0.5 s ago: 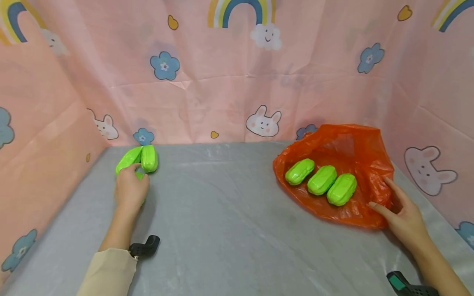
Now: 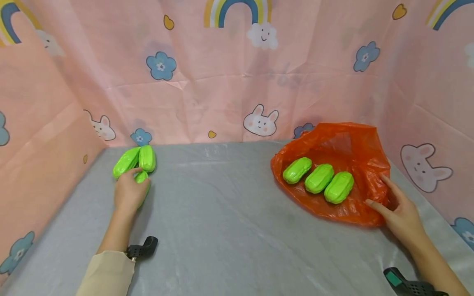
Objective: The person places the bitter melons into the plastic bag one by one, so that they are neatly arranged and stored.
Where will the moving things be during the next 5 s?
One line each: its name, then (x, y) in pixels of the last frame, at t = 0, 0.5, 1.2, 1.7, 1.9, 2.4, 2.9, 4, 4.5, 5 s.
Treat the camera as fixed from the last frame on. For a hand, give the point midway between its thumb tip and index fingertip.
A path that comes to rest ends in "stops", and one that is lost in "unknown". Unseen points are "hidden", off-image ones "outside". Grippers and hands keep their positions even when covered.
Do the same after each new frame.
green bitter melon: (140, 181) (142, 181) (167, 163) (201, 151) (216, 147) (244, 141) (273, 140) (335, 159) (343, 168) (341, 169)
left hand: (152, 173) (157, 174) (183, 155) (218, 143) (232, 140) (260, 135) (289, 136) (350, 154) (358, 164) (357, 166)

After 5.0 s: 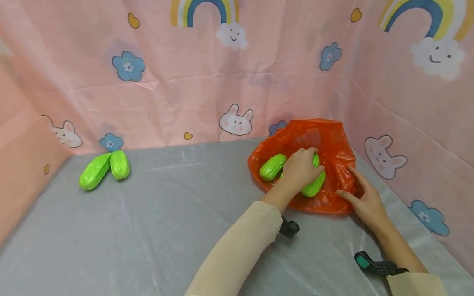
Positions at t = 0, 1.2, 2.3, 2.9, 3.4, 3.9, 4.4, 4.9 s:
short green bitter melon: (119, 164) (119, 164) hidden (120, 159) (124, 152) (146, 135) (173, 128) (206, 124)
left hand: (327, 159) (214, 130) (134, 145) (132, 155) (138, 146) (162, 131) (189, 124) (220, 120)

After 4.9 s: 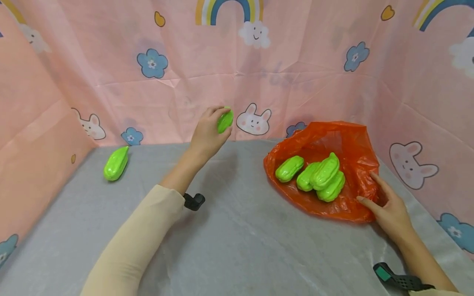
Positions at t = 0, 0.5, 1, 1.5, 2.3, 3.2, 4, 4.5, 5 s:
short green bitter melon: (224, 123) (260, 126) (284, 137) (300, 147) (309, 160) (306, 163) stops
left hand: (237, 119) (274, 124) (298, 135) (313, 145) (323, 157) (313, 149) (234, 122) (184, 112) (159, 120)

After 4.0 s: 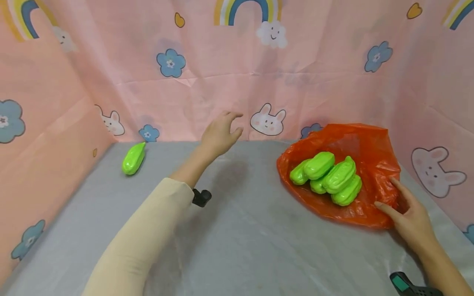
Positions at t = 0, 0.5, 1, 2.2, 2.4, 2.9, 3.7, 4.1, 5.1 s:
long pointed green bitter melon: (134, 159) (134, 159) hidden (137, 159) (137, 159) (142, 155) (178, 133) (205, 129) (279, 130)
left hand: (249, 122) (200, 111) (175, 118) (142, 147) (144, 149) (151, 144) (188, 123) (216, 119) (290, 121)

